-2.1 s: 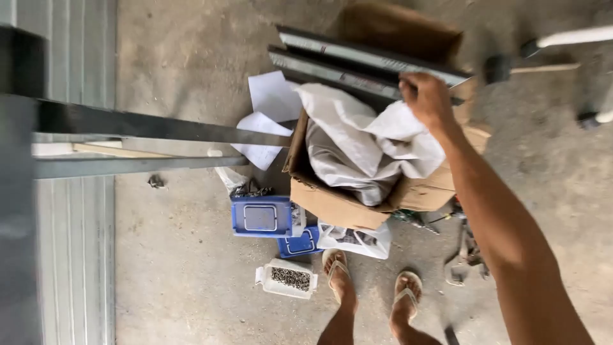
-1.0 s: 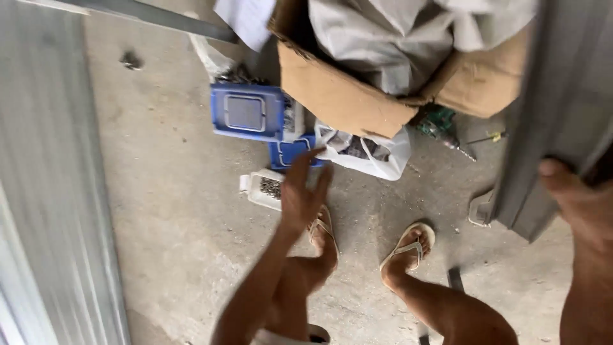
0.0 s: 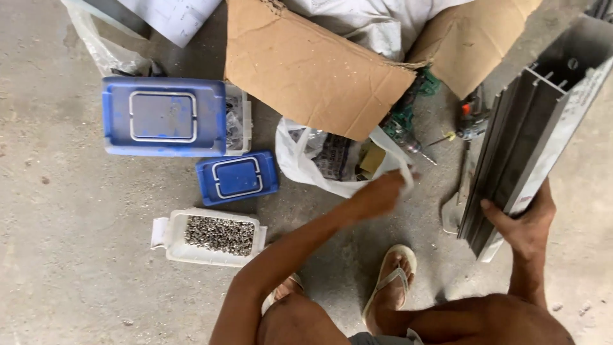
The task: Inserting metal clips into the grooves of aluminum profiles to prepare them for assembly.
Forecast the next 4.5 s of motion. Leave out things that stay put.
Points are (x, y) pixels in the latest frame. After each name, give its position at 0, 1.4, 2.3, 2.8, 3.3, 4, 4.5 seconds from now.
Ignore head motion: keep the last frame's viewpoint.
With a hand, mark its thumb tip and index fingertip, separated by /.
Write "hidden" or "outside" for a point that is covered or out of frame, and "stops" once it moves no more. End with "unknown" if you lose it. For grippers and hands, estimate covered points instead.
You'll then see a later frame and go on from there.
dark aluminum profile: (522, 149) (402, 216) (394, 214) (387, 206) (388, 223) (382, 224) (376, 222)
large blue container lid: (165, 117) (165, 117) (179, 119) (134, 201) (114, 215) stops
brass-colored corner connector: (372, 159) (320, 219) (320, 199) stops
small metal clip: hidden hidden hidden hidden hidden (292, 173) (310, 191)
left hand: (390, 193)/(412, 178) (310, 234)/(313, 216) (211, 152)/(194, 137) (124, 182)/(106, 179) (226, 135)/(224, 133) (280, 181)/(280, 179) (314, 200)/(311, 188)
right hand: (486, 201)/(520, 169) (420, 254)/(419, 223) (414, 255)/(411, 215) (408, 251)/(406, 212) (401, 260)/(404, 216) (395, 258)/(397, 215) (393, 259)/(394, 215)

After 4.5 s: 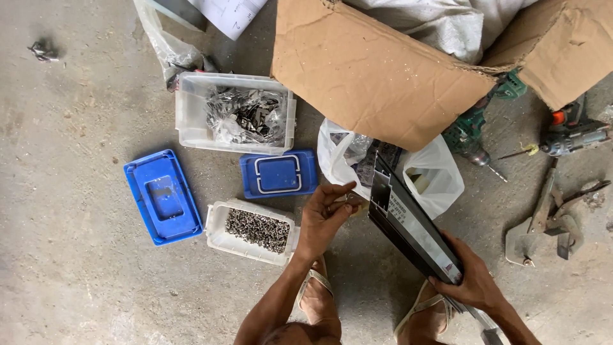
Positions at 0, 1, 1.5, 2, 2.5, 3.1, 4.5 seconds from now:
dark aluminum profile: (419, 235) (416, 229) (420, 230) (421, 228) (409, 232) (408, 235) (550, 259)
small metal clip: (346, 197) (364, 205) hidden hidden hidden hidden hidden
left hand: (350, 207)/(347, 194) (355, 210)/(359, 201) (258, 116)/(260, 109) (254, 116)/(255, 111) (337, 176)/(339, 175) (340, 183)/(341, 179) (261, 108)/(263, 105)
right hand: (433, 279)/(441, 230) (431, 277)/(440, 227) (436, 276)/(446, 227) (435, 279)/(445, 230) (428, 280)/(433, 230) (433, 283)/(436, 230) (539, 258)/outside

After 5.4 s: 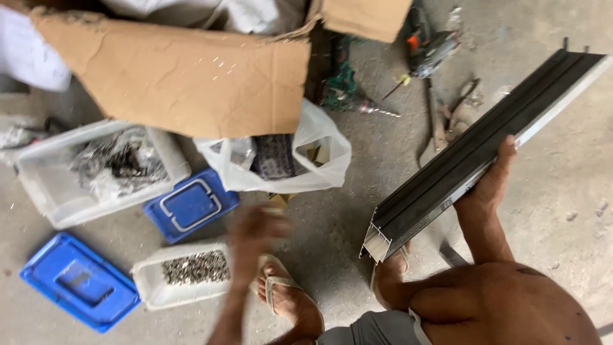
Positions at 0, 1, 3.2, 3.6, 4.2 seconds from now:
dark aluminum profile: (484, 153) (453, 152) hidden (471, 150) (467, 155)
small metal clip: (586, 49) (523, 41) hidden hidden hidden
small metal clip: (565, 43) (495, 43) hidden hidden hidden
small metal clip: (276, 213) (352, 231) hidden hidden hidden
small metal clip: hidden hidden (201, 213) (342, 236) (346, 229)
left hand: (262, 215)/(278, 211) (353, 234)/(357, 225) (203, 207)/(206, 209) (334, 230)/(337, 224) (329, 225)/(330, 221)
right hand: (510, 140)/(474, 135) (459, 135)/(445, 138) unknown

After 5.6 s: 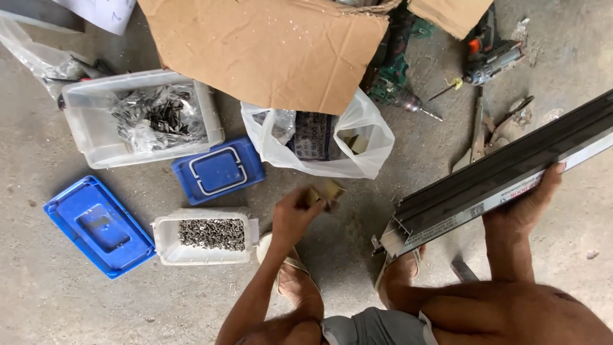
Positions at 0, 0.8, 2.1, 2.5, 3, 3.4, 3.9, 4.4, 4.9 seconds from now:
dark aluminum profile: (508, 172) (512, 171) (500, 177) (499, 173) (469, 180) (475, 147) (441, 173) (393, 217) (385, 218)
brass-colored corner connector: (325, 194) (373, 223) (387, 246) (387, 250) (383, 262) (426, 261) (475, 272) hidden hidden
brass-colored corner connector: hidden hidden hidden hidden hidden hidden (331, 183) (250, 219) (267, 218)
small metal clip: hidden hidden outside outside (581, 52) hidden hidden hidden hidden
small metal clip: hidden (612, 80) (583, 79) (579, 66) (540, 56) outside (386, 40) hidden hidden
left hand: (319, 205)/(312, 190) (382, 233)/(378, 211) (349, 114)/(357, 102) (348, 128)/(343, 116) (353, 125)/(359, 117) (357, 124)/(365, 110) (339, 185)/(334, 169) (222, 215)/(252, 204) (253, 219)/(249, 190)
right hand: (558, 167)/(527, 148) (539, 170)/(513, 151) (531, 168)/(505, 155) (524, 161)/(501, 155) (501, 158)/(480, 158) (497, 137)/(479, 138) (465, 185)/(458, 155) (413, 234)/(392, 195) (404, 239)/(384, 200)

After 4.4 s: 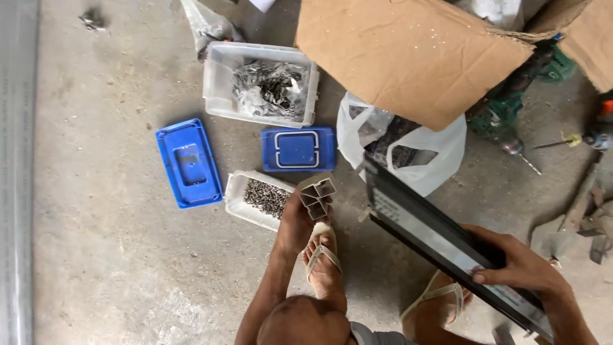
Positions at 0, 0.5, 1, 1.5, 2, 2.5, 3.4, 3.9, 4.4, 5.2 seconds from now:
dark aluminum profile: (450, 249) (439, 246) (435, 244) (433, 242) (435, 240) (427, 246) (421, 236) (459, 203) outside outside
brass-colored corner connector: (317, 196) (335, 199) (332, 195) (332, 189) (341, 186) (330, 202) (300, 211) (342, 149) outside outside
left hand: (296, 184)/(323, 184) (325, 195)/(326, 170) (322, 192)/(316, 182) (331, 192)/(329, 184) (338, 198)/(343, 179) (339, 203)/(336, 174) (294, 193)/(299, 177) (238, 181)/(260, 170) (258, 180)/(269, 171) outside
right hand: (469, 273)/(456, 228) (457, 274)/(446, 229) (450, 273)/(442, 224) (451, 272)/(439, 227) (456, 270)/(445, 226) (444, 274)/(433, 230) (447, 273)/(443, 222) (514, 271)/(516, 209) outside outside

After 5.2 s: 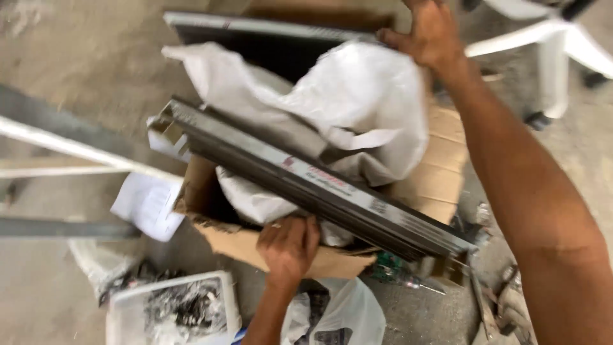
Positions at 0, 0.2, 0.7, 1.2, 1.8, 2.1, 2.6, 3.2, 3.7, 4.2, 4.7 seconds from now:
dark aluminum profile: (287, 38) (310, 39) (412, 191) outside outside outside outside outside outside outside outside
left hand: (312, 218)/(303, 236) (314, 216)/(307, 233) (313, 223)/(307, 220) (180, 309)/(179, 307) (203, 294)/(203, 285) (215, 290)/(209, 282) outside outside outside outside (200, 298)/(202, 297)
right hand: (389, 31)/(403, 11) (358, 57)/(365, 30) unknown

